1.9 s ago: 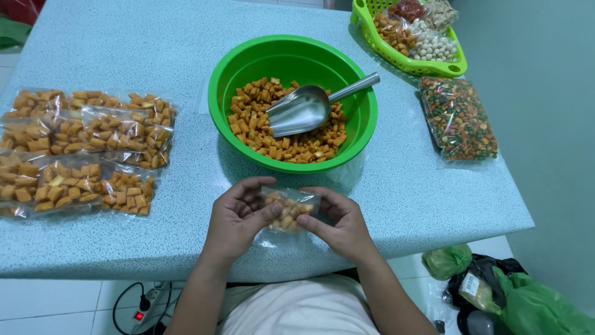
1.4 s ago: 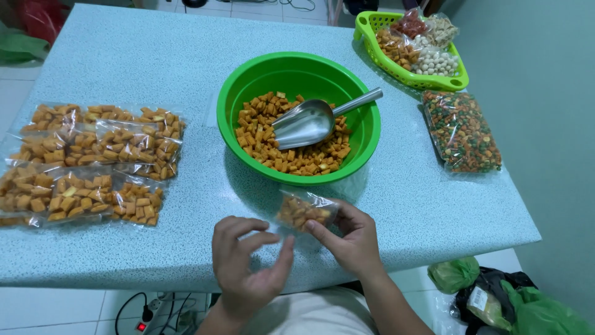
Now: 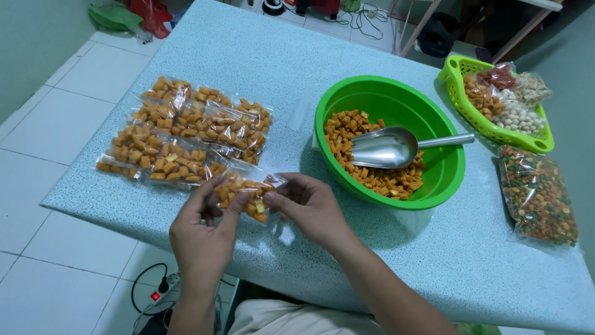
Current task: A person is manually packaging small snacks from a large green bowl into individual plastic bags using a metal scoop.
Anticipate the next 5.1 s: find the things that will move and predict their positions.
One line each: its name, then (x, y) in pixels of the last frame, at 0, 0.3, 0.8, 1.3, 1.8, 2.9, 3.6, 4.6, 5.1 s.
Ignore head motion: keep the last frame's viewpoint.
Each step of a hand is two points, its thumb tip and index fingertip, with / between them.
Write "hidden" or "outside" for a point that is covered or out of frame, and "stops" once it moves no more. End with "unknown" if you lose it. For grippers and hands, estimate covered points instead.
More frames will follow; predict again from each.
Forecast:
small filled clear snack bag: (246, 192) (226, 170) stops
clear plastic bag: hidden hidden hidden hidden (380, 233) (429, 261) (402, 243) (361, 247) (376, 271)
left hand: (245, 196)/(222, 177) (218, 167)/(194, 163) (220, 180)/(211, 177) (303, 132)/(290, 138) (357, 243)/(351, 228) (385, 242)/(377, 241) (364, 254)/(364, 232) (316, 259)/(311, 233) (391, 238)/(394, 240)
right hand: (268, 198)/(270, 180) (238, 173)/(244, 149) (276, 226)/(269, 214) (360, 233)/(357, 227) (413, 227)/(410, 214) (490, 260)/(476, 252) (457, 228)/(445, 226) (410, 241)/(422, 213) (396, 260)/(392, 236)

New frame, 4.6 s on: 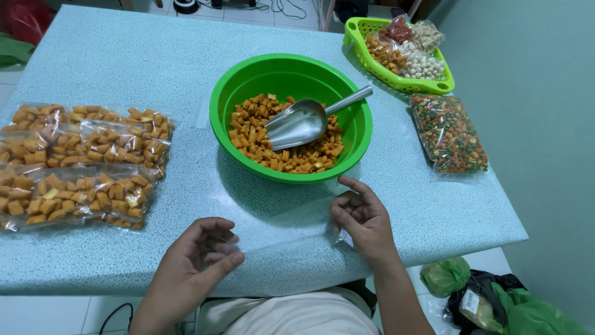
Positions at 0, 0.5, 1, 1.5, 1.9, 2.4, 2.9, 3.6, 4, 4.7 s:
clear plastic bag: (286, 230) (304, 249) (308, 248) (306, 252) (309, 248) (307, 245) (307, 245) (310, 246) (316, 245) (309, 265)
left hand: (240, 256)/(233, 230) (309, 213)/(315, 213) (303, 220)/(306, 217) (302, 221)/(304, 218) (299, 219)/(299, 217) (294, 211)/(294, 197) (297, 218)/(291, 195) (302, 229)/(302, 202) (309, 238)/(308, 203) (299, 259)/(310, 247)
right hand: (334, 210)/(340, 179) (321, 233)/(315, 210) (321, 223)/(316, 223) (320, 226)/(320, 223) (325, 217)/(321, 219) (330, 214)/(326, 214) (335, 210)/(328, 211) (329, 209)/(323, 206) (331, 207)/(328, 206) (310, 276)/(305, 225)

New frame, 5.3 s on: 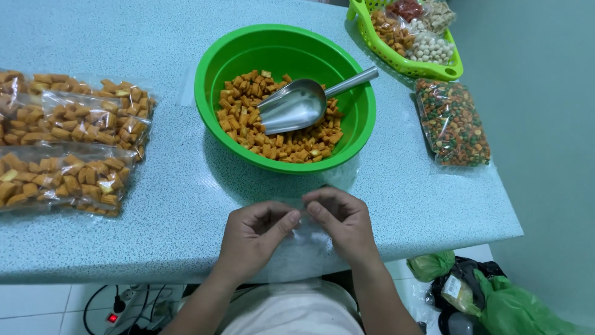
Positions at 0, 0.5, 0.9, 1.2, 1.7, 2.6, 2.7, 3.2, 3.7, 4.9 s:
clear plastic bag: (299, 246) (296, 249) (295, 250) (295, 249) (292, 257) (292, 249) (289, 249) (297, 246) (288, 253) (292, 247)
left hand: (298, 217)/(299, 218) (293, 208)/(296, 205) (292, 208)/(295, 203) (291, 207)/(294, 202) (305, 227)/(299, 222) (278, 211)/(298, 201) (264, 204)/(296, 208) (295, 216)/(295, 216) (289, 215)/(295, 212) (291, 230)/(297, 194)
right hand: (310, 205)/(306, 200) (312, 205)/(307, 203) (313, 206)/(308, 207) (317, 204)/(311, 205) (311, 219)/(308, 213) (310, 223)/(314, 223) (312, 216)/(312, 211) (331, 229)/(331, 230) (295, 237)/(298, 230) (322, 212)/(328, 189)

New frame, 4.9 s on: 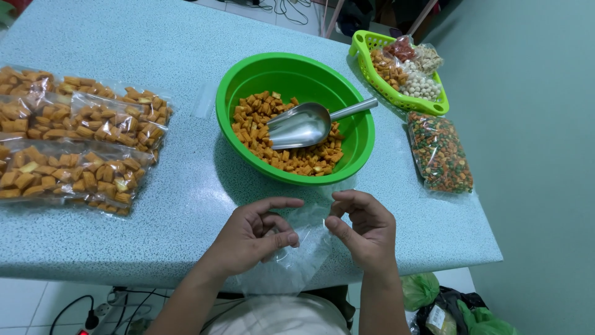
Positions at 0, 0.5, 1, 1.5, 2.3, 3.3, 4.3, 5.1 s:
clear plastic bag: (297, 251) (306, 250) (308, 257) (306, 257) (298, 261) (287, 227) (286, 227) (243, 188)
left hand: (298, 235)/(304, 203) (297, 239)/(304, 206) (300, 248)/(310, 214) (303, 248)/(311, 219) (305, 242)/(307, 231) (312, 269)/(276, 182) (282, 238)/(278, 203) (257, 203)/(234, 169)
right hand: (328, 219)/(334, 199) (356, 204)/(350, 190) (332, 212)/(329, 208) (327, 223)/(327, 229) (335, 231)/(332, 229) (310, 226)/(307, 222) (294, 265)/(287, 237) (326, 135)/(334, 121)

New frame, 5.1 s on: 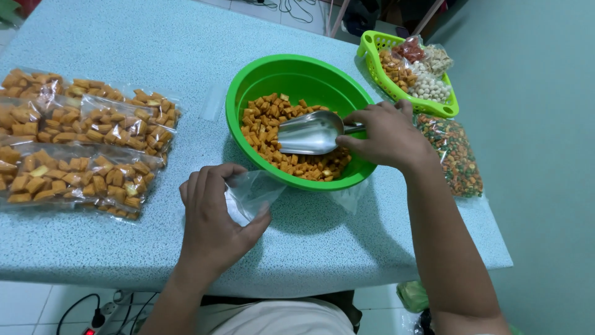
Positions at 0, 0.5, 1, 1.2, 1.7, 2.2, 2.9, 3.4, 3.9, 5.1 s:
clear plastic bag: (251, 195) (260, 201) (265, 207) (267, 208) (260, 202) (256, 199) (262, 213) (261, 210) stops
metal scoop: (314, 133) (358, 100) (351, 114) (339, 146) (336, 130) (341, 128) (318, 162) (334, 131) (324, 142) (315, 158)
left hand: (265, 211)/(242, 177) (272, 207)/(253, 171) (272, 215)/(259, 177) (271, 215)/(258, 178) (268, 215)/(253, 180) (270, 222)/(245, 176) (278, 239)/(263, 189) (273, 236)/(260, 194) (273, 227)/(248, 171) (273, 231)/(253, 176)
right hand: (335, 141)/(342, 126) (384, 98)/(384, 93) (376, 107)/(376, 103) (356, 134)/(365, 130) (362, 124)/(363, 122) (373, 121)/(375, 123) (366, 155)/(360, 131) (380, 128)/(381, 108) (343, 131)/(348, 127) (360, 147)/(355, 126)

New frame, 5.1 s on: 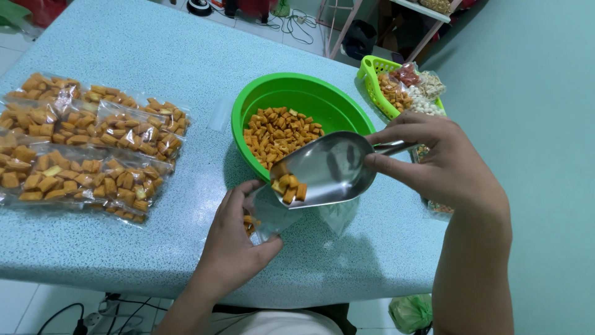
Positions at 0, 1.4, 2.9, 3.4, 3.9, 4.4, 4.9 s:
clear plastic bag: (267, 216) (267, 214) (266, 210) (265, 214) (254, 209) (261, 217) (266, 221)
metal scoop: (325, 169) (333, 145) (332, 147) (311, 174) (323, 146) stops
left hand: (278, 239)/(260, 185) (276, 235)/(259, 181) (275, 232)/(256, 183) (278, 237)/(264, 188) (266, 232)/(255, 188) (275, 234)/(260, 194) (277, 236)/(262, 198)
right hand: (367, 161)/(362, 142) (360, 140)/(360, 139) (368, 143)/(366, 136) (352, 172)/(353, 151) (352, 141)/(356, 137) (293, 251)/(284, 242) (290, 257)/(294, 252)

